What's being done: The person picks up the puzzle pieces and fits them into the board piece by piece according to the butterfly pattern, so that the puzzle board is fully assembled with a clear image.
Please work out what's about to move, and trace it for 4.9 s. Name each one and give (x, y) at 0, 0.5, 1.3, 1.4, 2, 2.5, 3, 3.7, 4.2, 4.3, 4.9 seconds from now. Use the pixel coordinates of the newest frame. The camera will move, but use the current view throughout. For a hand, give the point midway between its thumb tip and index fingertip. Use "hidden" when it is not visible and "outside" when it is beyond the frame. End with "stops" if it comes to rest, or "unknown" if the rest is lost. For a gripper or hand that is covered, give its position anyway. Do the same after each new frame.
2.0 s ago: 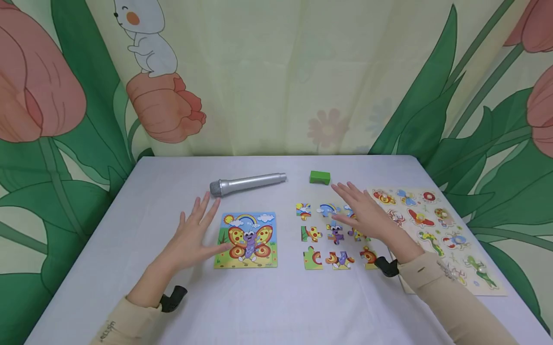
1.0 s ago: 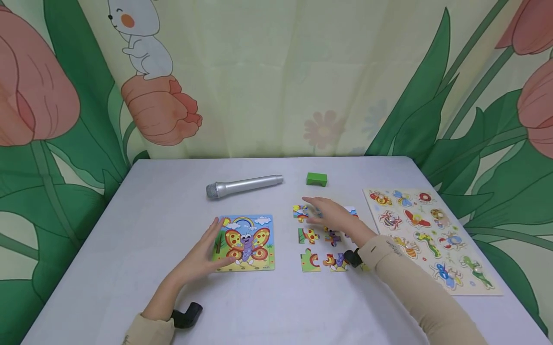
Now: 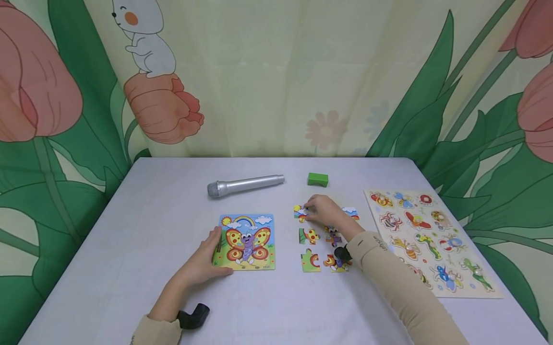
sun puzzle piece: (301, 212) (301, 211) (279, 215) (274, 215) (252, 220) (240, 221) (236, 221) stops
right hand: (307, 214) (306, 212) (284, 214) (280, 215) (258, 222) (247, 223) (240, 225) (240, 224) (249, 218) (253, 217) (287, 207)

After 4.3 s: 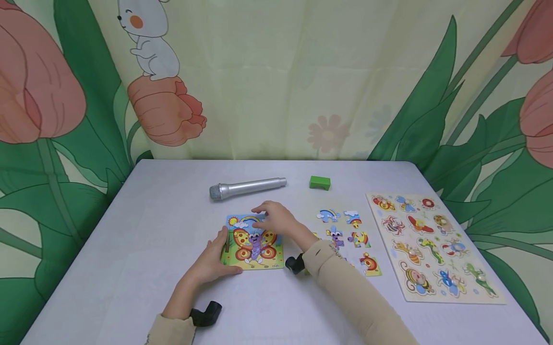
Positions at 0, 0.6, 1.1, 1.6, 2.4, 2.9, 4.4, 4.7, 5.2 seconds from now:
rainbow puzzle piece: (327, 216) (327, 215) (326, 214) (327, 214) (327, 216) (319, 214) (264, 221) (256, 223) (250, 224)
right hand: (255, 220) (289, 210) (323, 211) (333, 215) (334, 216) (327, 215) (272, 223) (265, 224) (257, 227)

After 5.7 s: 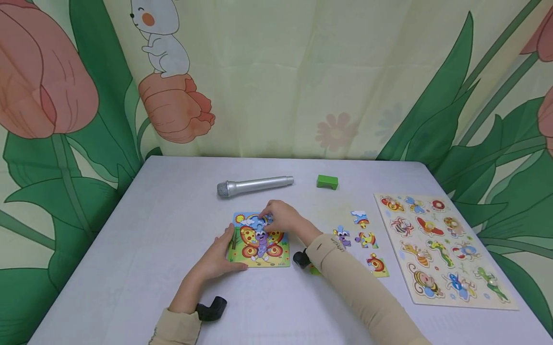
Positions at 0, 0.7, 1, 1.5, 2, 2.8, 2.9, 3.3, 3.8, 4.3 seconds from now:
right hand: (263, 226) (262, 227) (263, 226) (270, 219) (292, 212) (348, 204) (353, 204) (364, 209) (367, 215) (367, 216)

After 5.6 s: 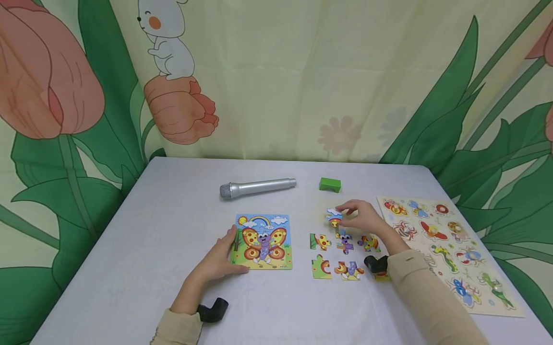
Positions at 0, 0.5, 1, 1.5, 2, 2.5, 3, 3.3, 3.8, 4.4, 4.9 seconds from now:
cloud puzzle piece: (334, 217) (313, 217) (296, 219) (285, 219) (282, 219) (282, 219) (285, 218) stops
right hand: (341, 217) (320, 217) (301, 220) (289, 221) (285, 222) (286, 224) (287, 222) (287, 222) (287, 221) (297, 219) (313, 230)

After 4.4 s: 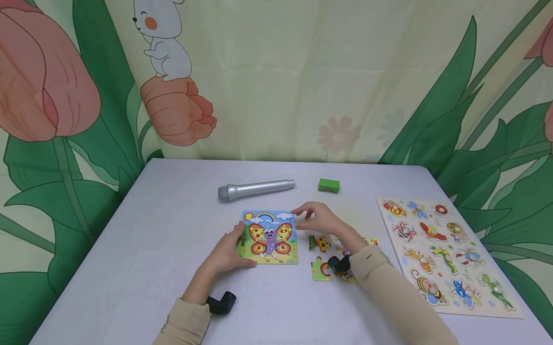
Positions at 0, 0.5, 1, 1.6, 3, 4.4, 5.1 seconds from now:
tree and wing puzzle piece: (319, 243) (319, 243) (319, 243) (319, 243) (287, 233) (255, 232) (253, 233)
right hand: (296, 221) (312, 232) (322, 243) (322, 246) (289, 235) (257, 238) (258, 237)

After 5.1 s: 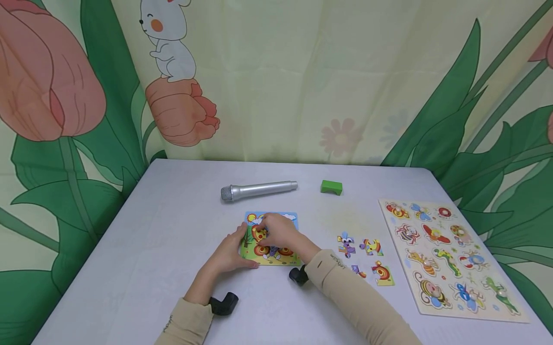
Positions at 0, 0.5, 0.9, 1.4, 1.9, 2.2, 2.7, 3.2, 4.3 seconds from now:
right hand: (260, 238) (259, 239) (258, 237) (256, 239) (260, 233) (272, 230) (306, 224) (338, 233) (353, 245)

